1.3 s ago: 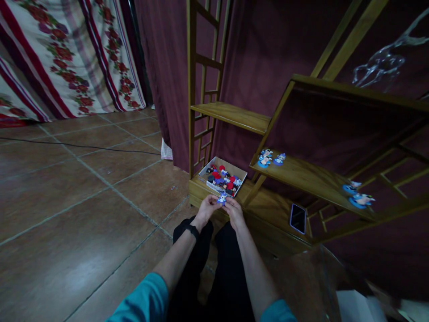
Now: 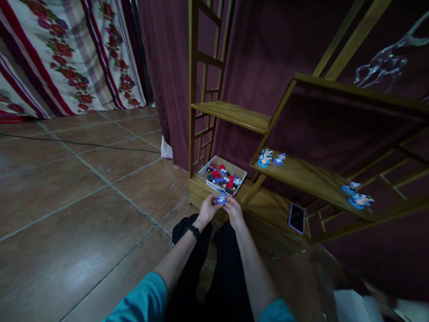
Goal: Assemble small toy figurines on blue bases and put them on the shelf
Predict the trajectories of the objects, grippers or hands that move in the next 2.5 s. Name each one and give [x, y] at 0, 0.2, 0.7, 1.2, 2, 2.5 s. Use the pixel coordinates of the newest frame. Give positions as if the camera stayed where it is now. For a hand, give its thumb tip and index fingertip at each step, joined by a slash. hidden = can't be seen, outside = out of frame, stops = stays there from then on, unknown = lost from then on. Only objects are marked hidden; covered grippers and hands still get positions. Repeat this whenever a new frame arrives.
purple and white toy figurine: [221, 199] [222, 198] [221, 195] [222, 197] [223, 199] [230, 202]
left hand: [224, 206]/[220, 200] [223, 205]/[220, 199] [223, 201]/[223, 199] [220, 198]/[222, 201] [221, 206]/[224, 198] [221, 210]/[230, 199]

